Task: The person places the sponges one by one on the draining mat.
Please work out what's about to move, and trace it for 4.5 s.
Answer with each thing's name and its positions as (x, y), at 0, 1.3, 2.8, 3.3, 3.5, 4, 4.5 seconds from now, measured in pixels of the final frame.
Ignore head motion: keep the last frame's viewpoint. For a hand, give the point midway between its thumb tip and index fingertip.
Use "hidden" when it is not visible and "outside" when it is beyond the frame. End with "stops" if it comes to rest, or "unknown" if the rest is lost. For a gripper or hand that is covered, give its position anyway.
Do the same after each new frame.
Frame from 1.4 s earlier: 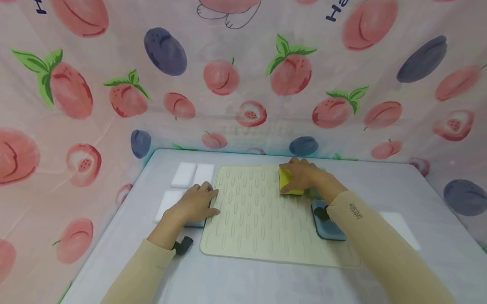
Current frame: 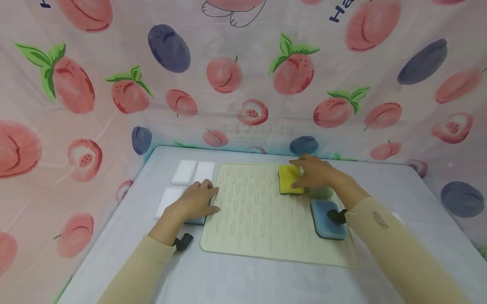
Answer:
right hand: (290, 174) (313, 180) (352, 197) (362, 207) (367, 212) (380, 226) (381, 228)

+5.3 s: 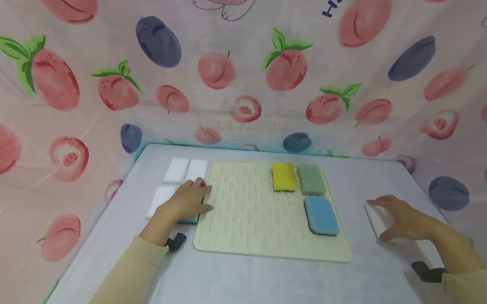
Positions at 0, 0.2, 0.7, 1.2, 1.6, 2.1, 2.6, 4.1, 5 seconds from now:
white sponge: (385, 221) (382, 220) (373, 213) (362, 208) (354, 205) (343, 203) (334, 202) (309, 197) (296, 205)
right hand: (372, 221) (370, 220) (358, 213) (346, 206) (338, 204) (328, 202) (320, 199) (298, 195) (285, 203)

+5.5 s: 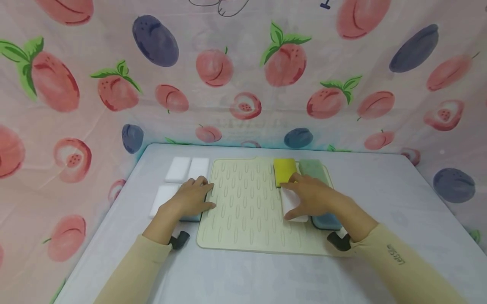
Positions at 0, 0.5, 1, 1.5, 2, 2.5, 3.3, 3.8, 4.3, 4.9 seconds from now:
right hand: (282, 201) (281, 202) (280, 202) (279, 203) (280, 199) (289, 188) (302, 180) (317, 175) (327, 175) (330, 182)

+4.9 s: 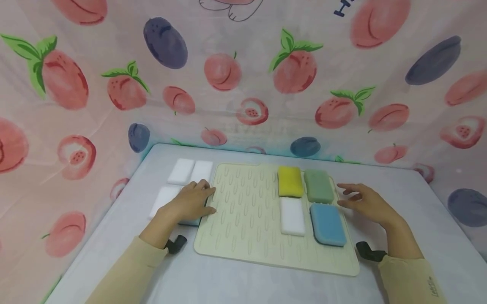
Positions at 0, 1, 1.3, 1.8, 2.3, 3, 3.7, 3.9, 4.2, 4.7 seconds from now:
left hand: (217, 199) (216, 198) (216, 194) (212, 184) (208, 176) (212, 173) stops

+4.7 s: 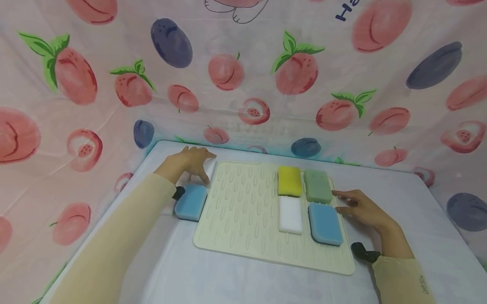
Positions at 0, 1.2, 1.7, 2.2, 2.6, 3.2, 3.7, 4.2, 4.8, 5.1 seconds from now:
white sponge: (205, 167) (214, 168) (219, 171) (223, 173) (227, 175) stops
left hand: (215, 169) (223, 169) (228, 170) (232, 173) (236, 174) unknown

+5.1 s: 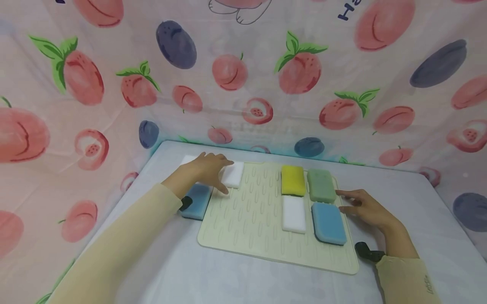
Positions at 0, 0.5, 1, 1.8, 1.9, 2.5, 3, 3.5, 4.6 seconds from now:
blue sponge: (196, 202) (196, 202) (196, 202) (196, 203) (197, 202) (197, 200) (198, 196) (202, 191) (223, 179)
left hand: (232, 177) (226, 182) (219, 189) (208, 203) (208, 202) (208, 199) (210, 195) (214, 190) (235, 179)

